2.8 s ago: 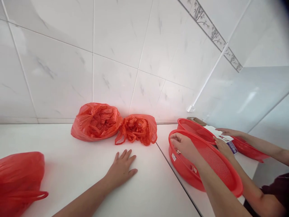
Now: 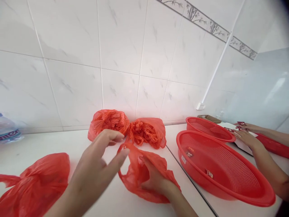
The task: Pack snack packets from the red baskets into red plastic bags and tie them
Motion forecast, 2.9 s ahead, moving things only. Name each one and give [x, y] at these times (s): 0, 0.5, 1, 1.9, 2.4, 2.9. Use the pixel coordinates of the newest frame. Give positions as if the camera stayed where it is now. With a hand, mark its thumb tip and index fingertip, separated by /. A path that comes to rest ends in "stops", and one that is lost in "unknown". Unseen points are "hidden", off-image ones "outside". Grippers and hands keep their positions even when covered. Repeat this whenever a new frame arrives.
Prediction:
red plastic bag: [147, 174] [143, 167] [143, 173] [143, 188] [143, 191] [143, 187]
right hand: [142, 186]/[144, 160] [152, 166]/[152, 161] unknown

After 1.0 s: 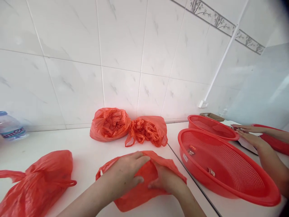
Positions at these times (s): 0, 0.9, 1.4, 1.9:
red plastic bag: [144, 171] [145, 185] [144, 188] [145, 184]

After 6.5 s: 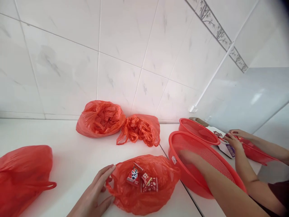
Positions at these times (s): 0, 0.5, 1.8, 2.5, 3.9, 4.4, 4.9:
red plastic bag: [144, 185] [144, 185] [144, 185] [131, 176] [139, 173] [135, 167] [134, 166]
left hand: [109, 190]/[115, 168] [107, 193]/[116, 168] [114, 157]/[117, 157] [110, 129]/[100, 139] [133, 147]/[136, 151] [128, 139]/[127, 143] [127, 143]/[125, 146]

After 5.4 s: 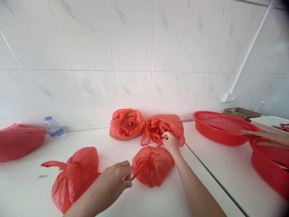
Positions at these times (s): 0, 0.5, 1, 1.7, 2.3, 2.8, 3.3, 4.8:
red plastic bag: [153, 166] [156, 168] [80, 166] [76, 168] stops
red plastic bag: hidden hidden hidden hidden [175, 156] [152, 169] [164, 150] [170, 150]
crumpled red plastic bag: hidden hidden hidden hidden hidden hidden [149, 161] [124, 152]
left hand: [126, 181]/[124, 184] [146, 177]/[156, 157] [72, 164]/[85, 157] [153, 155]/[159, 137] [158, 144]/[160, 133] [155, 157]/[156, 153] [136, 140]/[136, 141] [170, 187]/[166, 159]
right hand: [166, 139]/[163, 137] [170, 139]/[170, 140] [170, 137]/[175, 131] [168, 141]/[166, 136] [188, 144]/[172, 144] [156, 176]/[154, 173] [191, 145]/[194, 153] [194, 153]/[186, 147]

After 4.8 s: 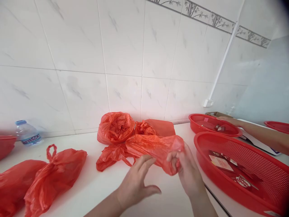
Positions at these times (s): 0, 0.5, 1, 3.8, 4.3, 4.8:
red plastic bag: [158, 151] [148, 145] [153, 165] hidden hidden [161, 188]
red and white patterned snack packet: [243, 181] [243, 181] [243, 181] hidden hidden [179, 171]
left hand: [158, 187]/[155, 160] [146, 151]/[149, 154] [120, 148]/[120, 145] unknown
right hand: [179, 152]/[173, 147] [164, 164]/[157, 157] [182, 187]/[172, 158] unknown

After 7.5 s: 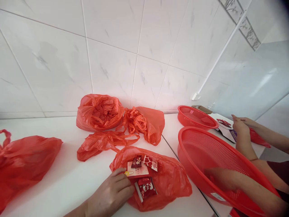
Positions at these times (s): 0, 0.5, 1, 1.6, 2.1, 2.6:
red plastic bag: [153, 179] [152, 179] [152, 179] [150, 182] [148, 180] [153, 158]
small red and yellow candy packet: hidden hidden [202, 148] [175, 167] [156, 181] hidden
left hand: [131, 190]/[134, 195] [131, 191]/[133, 196] [131, 191]/[133, 196] [126, 189]/[127, 174] [120, 174]/[118, 159] [115, 125]/[114, 116]

